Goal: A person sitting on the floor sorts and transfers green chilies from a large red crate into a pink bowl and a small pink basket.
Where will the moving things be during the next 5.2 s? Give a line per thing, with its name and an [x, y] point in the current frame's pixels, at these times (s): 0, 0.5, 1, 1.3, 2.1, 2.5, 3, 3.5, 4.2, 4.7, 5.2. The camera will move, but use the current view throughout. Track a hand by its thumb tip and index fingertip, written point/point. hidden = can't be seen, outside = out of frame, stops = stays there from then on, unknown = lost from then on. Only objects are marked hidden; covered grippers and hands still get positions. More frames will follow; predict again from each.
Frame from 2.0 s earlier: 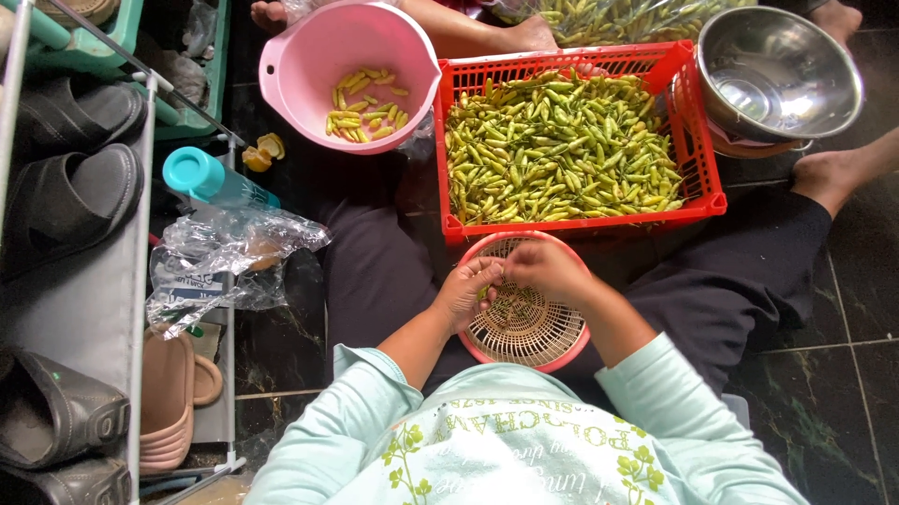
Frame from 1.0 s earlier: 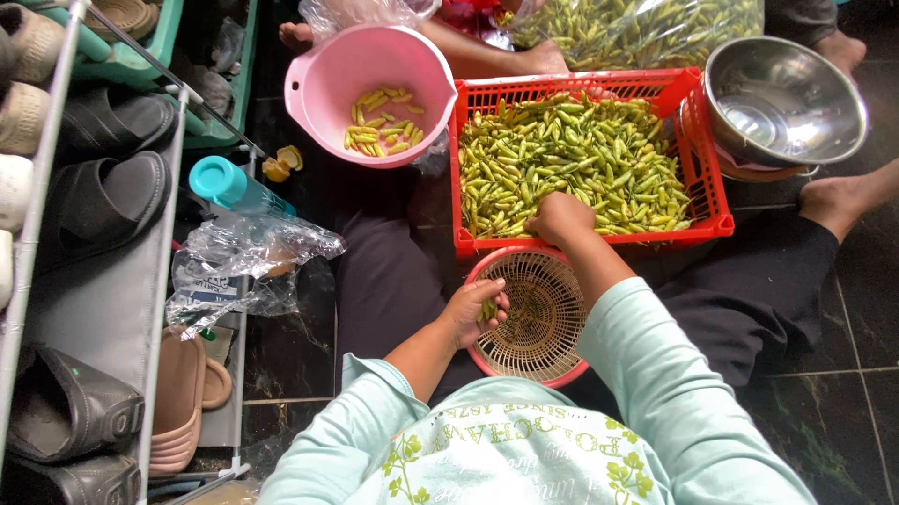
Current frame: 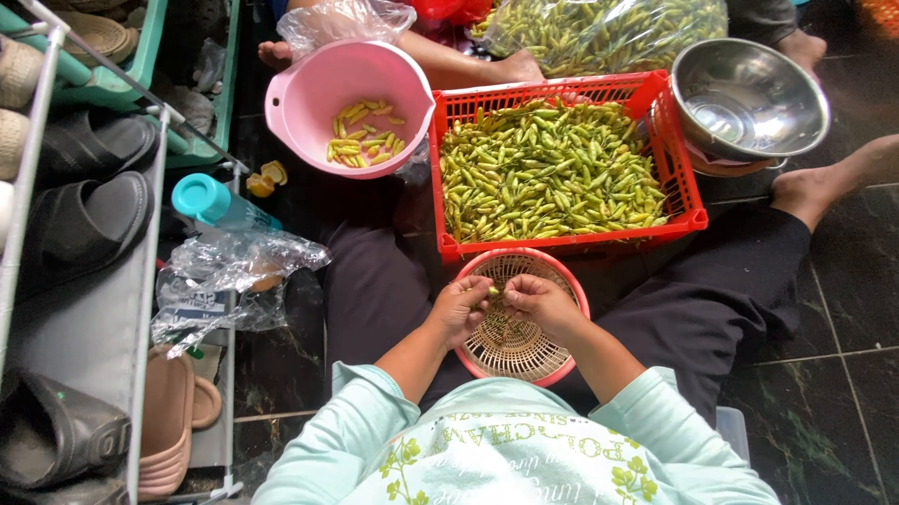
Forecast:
handful of green chilies: [490, 293] [473, 303] [476, 306] [473, 292] [405, 201] hidden hidden hidden hidden hidden hidden
left hand: [489, 280]/[488, 281] [478, 280]/[486, 278] [487, 281]/[490, 277] [489, 279]/[486, 282] [394, 173]/[403, 169] [401, 170]/[404, 169] [491, 278]/[493, 270] [504, 295]/[500, 288] [481, 290]/[489, 278] [488, 276]/[493, 276] [495, 287]/[496, 297]
right hand: [506, 293]/[506, 293] [517, 213]/[517, 212] [514, 212]/[518, 209] [502, 287]/[496, 285] [504, 302]/[512, 311] [495, 221]/[497, 220] [505, 209]/[507, 209] [512, 288]/[510, 293] [540, 211]/[530, 211] [504, 254]/[502, 254] [504, 303]/[502, 302]

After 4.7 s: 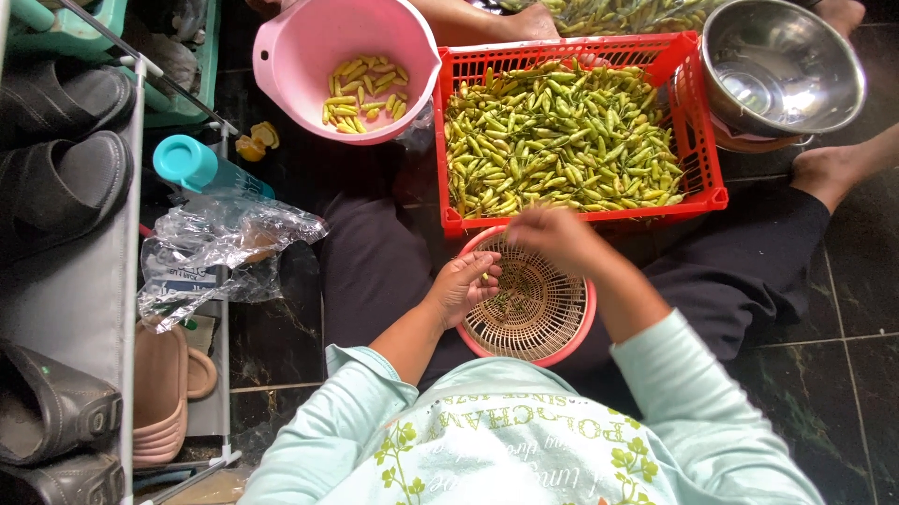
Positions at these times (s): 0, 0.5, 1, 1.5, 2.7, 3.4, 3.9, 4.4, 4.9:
handful of green chilies: [485, 276] [498, 281] [490, 285] hidden [480, 278] [495, 281] [507, 283] [480, 283] [489, 270]
left hand: [492, 256]/[497, 255] [498, 267]/[499, 276] [490, 275]/[493, 270] [498, 265]/[497, 259] [483, 260]/[487, 256] [507, 272]/[503, 267] [515, 282]/[514, 286] [487, 266]/[496, 264] [512, 273]/[506, 262]
right hand: [510, 234]/[507, 232] [508, 284]/[505, 283] [573, 183]/[584, 175] [530, 230]/[538, 233] [560, 161]/[568, 166] [513, 260]/[511, 262] [523, 256]/[526, 252] [590, 178]/[580, 179] [513, 257]/[512, 252]

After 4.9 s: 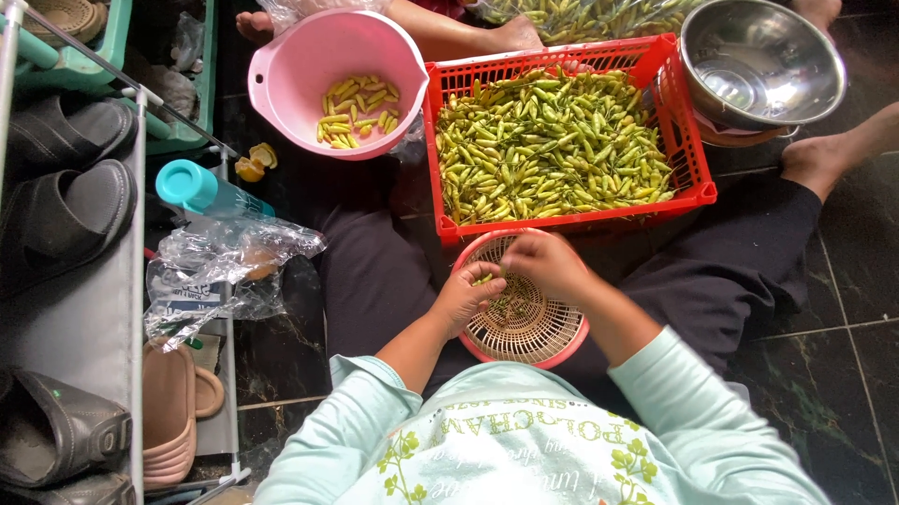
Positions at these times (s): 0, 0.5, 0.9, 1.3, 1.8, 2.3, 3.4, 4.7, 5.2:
handful of green chilies: [483, 281] [503, 295] [476, 289] [471, 294] [492, 284] [485, 282] [483, 293] [479, 283] [476, 283]
left hand: [505, 282]/[500, 272] [513, 302]/[509, 295] [482, 272]/[492, 269] [484, 267]/[489, 267] [493, 272]/[493, 275] [501, 286]/[497, 276] [492, 293]/[503, 282] [483, 267]/[485, 266] [474, 263]/[483, 265]
right hand: [505, 266]/[505, 262] [517, 274]/[517, 285] [559, 195]/[565, 183] [551, 183]/[554, 182] [504, 279]/[501, 274] [506, 283]/[507, 281] [544, 231]/[553, 225] [514, 286]/[522, 290] [557, 184]/[558, 183]

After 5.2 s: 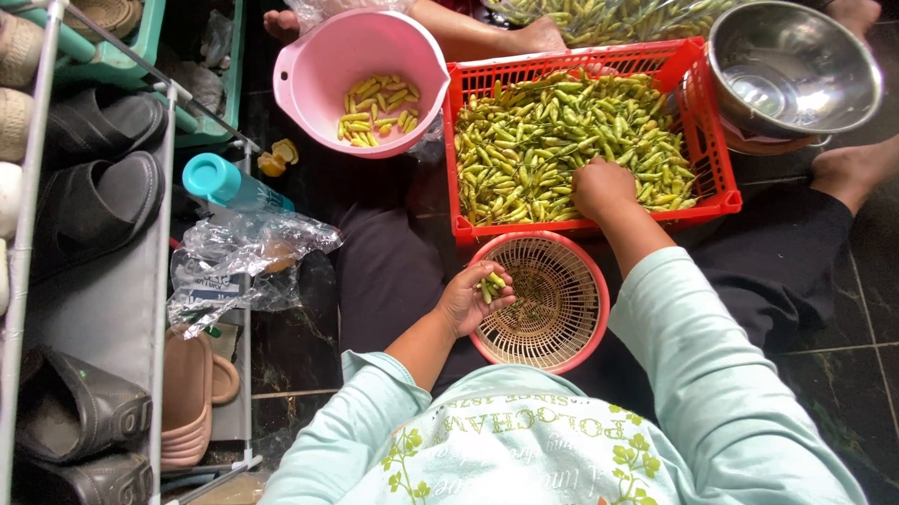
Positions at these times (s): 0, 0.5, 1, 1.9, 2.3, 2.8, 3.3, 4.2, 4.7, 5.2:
handful of green chilies: [490, 286] [496, 278] [400, 122] hidden hidden hidden hidden hidden hidden hidden
handful of green chilies: hidden hidden hidden [508, 281] [505, 284] [493, 293] [517, 286] [521, 286] [513, 285] [505, 296]
left hand: [489, 266]/[498, 268] [483, 253]/[505, 254] [349, 95]/[405, 92] [504, 277]/[505, 278] [499, 278]/[503, 274] [503, 273]/[502, 276] [519, 271]/[516, 267] [524, 289]/[519, 284] [528, 293]/[522, 280] [515, 281]/[518, 273]
right hand: [576, 190]/[577, 189] [537, 244]/[529, 243] [531, 193]/[522, 185] [520, 290]/[518, 287] [540, 227]/[542, 230] [525, 196]/[530, 198] [529, 275]/[526, 277] [532, 273]/[533, 271] [525, 276]/[526, 275] [530, 283]/[532, 292]

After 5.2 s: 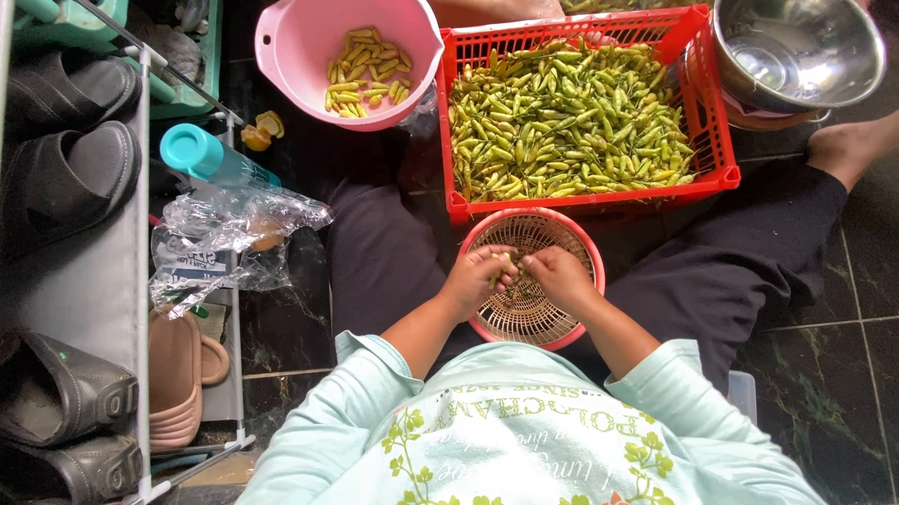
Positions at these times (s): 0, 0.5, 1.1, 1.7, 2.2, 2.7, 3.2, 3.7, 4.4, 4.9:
left hand: [509, 258]/[512, 250] [497, 248]/[495, 259] [509, 254]/[507, 247] [525, 273]/[518, 262] [500, 251]/[506, 248] [502, 248]/[503, 248] [514, 255]/[512, 248] [512, 258]/[515, 260] [508, 255]/[510, 256] [523, 273]/[514, 255]
right hand: [525, 260]/[526, 269] [580, 178]/[586, 175] [536, 193]/[535, 187] [528, 255]/[527, 259] [579, 162]/[593, 153] [586, 144]/[588, 140] [518, 245]/[519, 243] [520, 252]/[523, 253] [516, 279]/[513, 275] [519, 254]/[522, 258]

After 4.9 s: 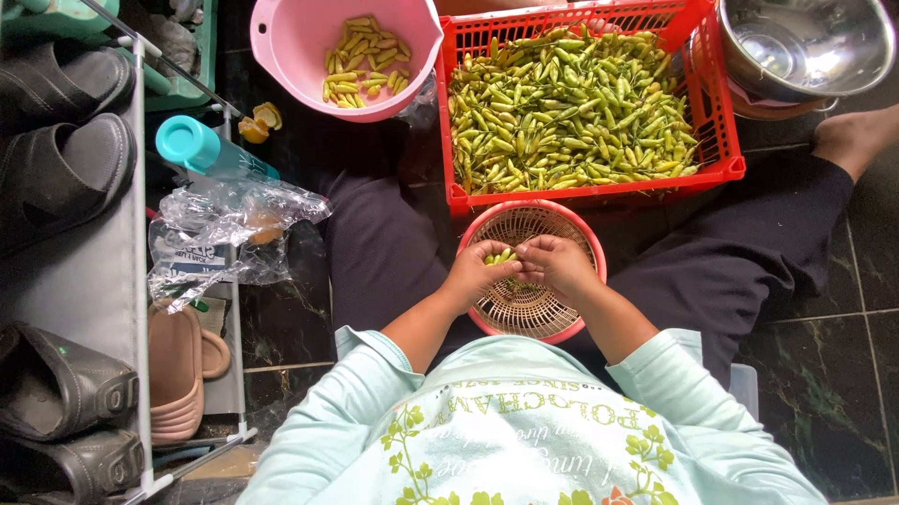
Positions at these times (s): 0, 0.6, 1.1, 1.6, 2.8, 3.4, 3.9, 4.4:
left hand: [521, 267]/[513, 249] [517, 268]/[519, 255] [514, 262]/[512, 259] [507, 247]/[517, 257] [499, 243]/[503, 247] stops
right hand: [518, 248]/[520, 252] [520, 264]/[516, 252] [578, 191]/[575, 187] [569, 171]/[572, 169] [550, 165]/[568, 177] [563, 154]/[564, 157] [567, 169]/[570, 167] [562, 160]/[568, 162]

